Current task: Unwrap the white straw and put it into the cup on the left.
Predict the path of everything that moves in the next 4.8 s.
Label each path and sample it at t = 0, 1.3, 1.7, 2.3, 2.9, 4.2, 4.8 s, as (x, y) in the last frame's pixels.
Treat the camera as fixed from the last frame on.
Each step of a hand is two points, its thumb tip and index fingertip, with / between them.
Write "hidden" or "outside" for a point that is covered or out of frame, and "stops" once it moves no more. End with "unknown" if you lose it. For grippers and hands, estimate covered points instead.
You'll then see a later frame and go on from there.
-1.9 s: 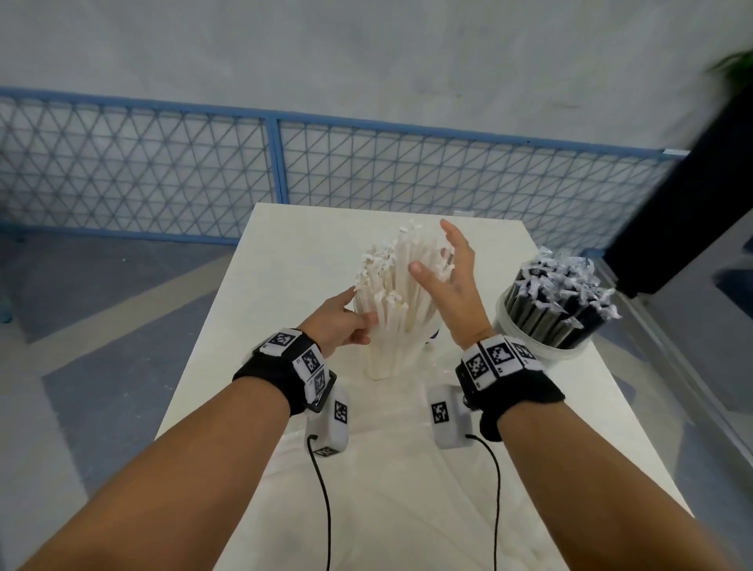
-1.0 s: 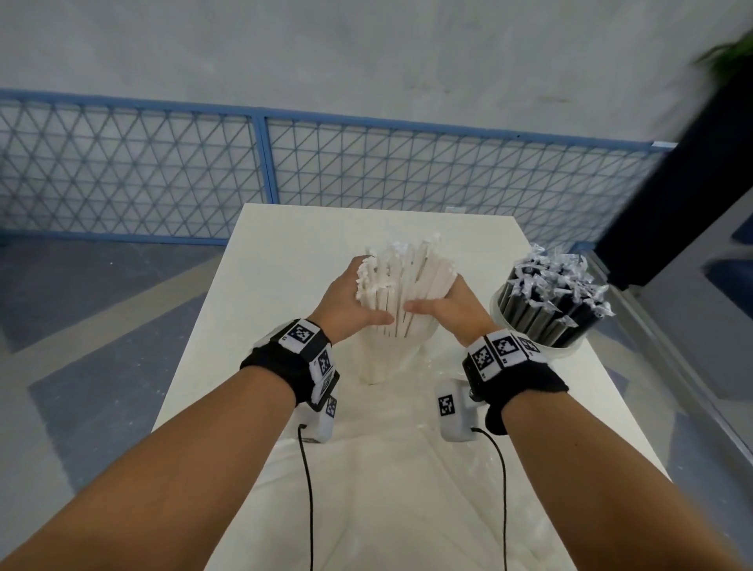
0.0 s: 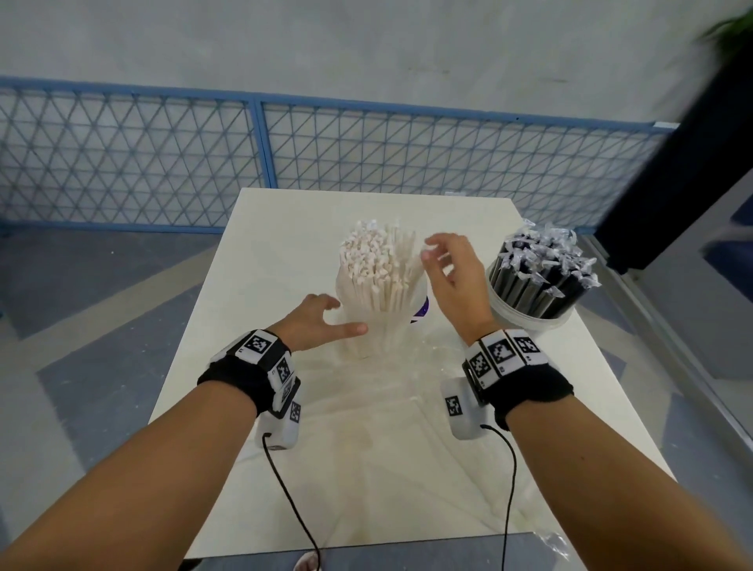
clear plastic wrapper bag: (412, 430) (436, 418) (432, 402) (430, 416) (443, 428) (405, 439) (405, 439)
small bundle of white straws: hidden hidden (381, 382) (395, 393) (427, 330) (505, 198) (409, 263)
left hand: (367, 328)/(338, 301) (382, 333)/(384, 339) (393, 319)/(391, 301) (422, 341)/(420, 343) (380, 368)/(381, 346) (349, 293)/(350, 285) (351, 293)/(350, 280)
right hand: (426, 251)/(423, 245) (427, 361)/(406, 353) (418, 361)/(408, 368) (405, 410)/(410, 394) (457, 321)/(451, 310) (530, 125)/(524, 147) (384, 253)/(385, 258)

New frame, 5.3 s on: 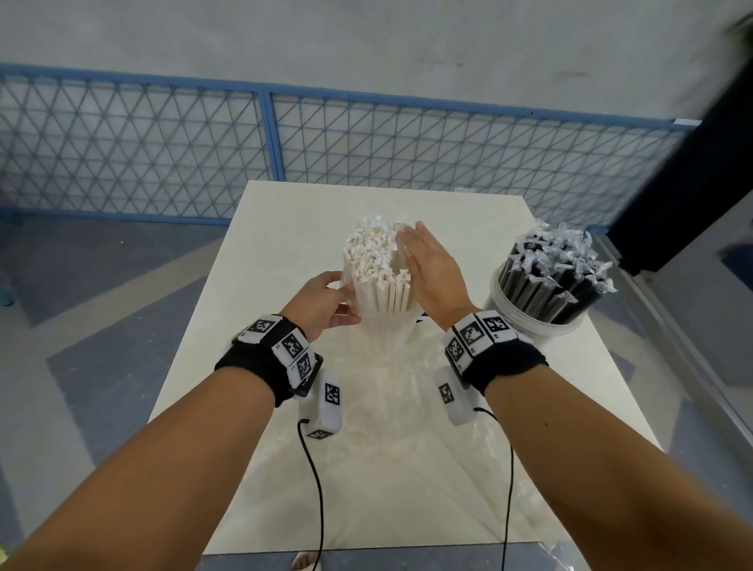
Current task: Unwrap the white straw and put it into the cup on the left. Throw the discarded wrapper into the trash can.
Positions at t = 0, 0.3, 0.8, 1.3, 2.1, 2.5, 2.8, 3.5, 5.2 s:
clear plastic wrapper bag: (406, 441) (406, 441) (429, 439) (442, 451) (477, 401) (482, 361) (448, 317) (435, 428) hidden
left hand: (356, 290)/(355, 277) (345, 279)/(347, 278) (353, 403)/(354, 389) (376, 413)/(393, 414) (429, 382)/(423, 370) (414, 366)/(393, 360) (393, 322)/(375, 316) (382, 350)/(378, 338) unknown
right hand: (410, 247)/(399, 230) (406, 244)/(402, 223) (498, 376)/(499, 365) (517, 405)/(497, 405) (578, 358)/(571, 332) (549, 388)/(485, 362) (433, 349)/(431, 310) (432, 329)/(434, 336) unknown

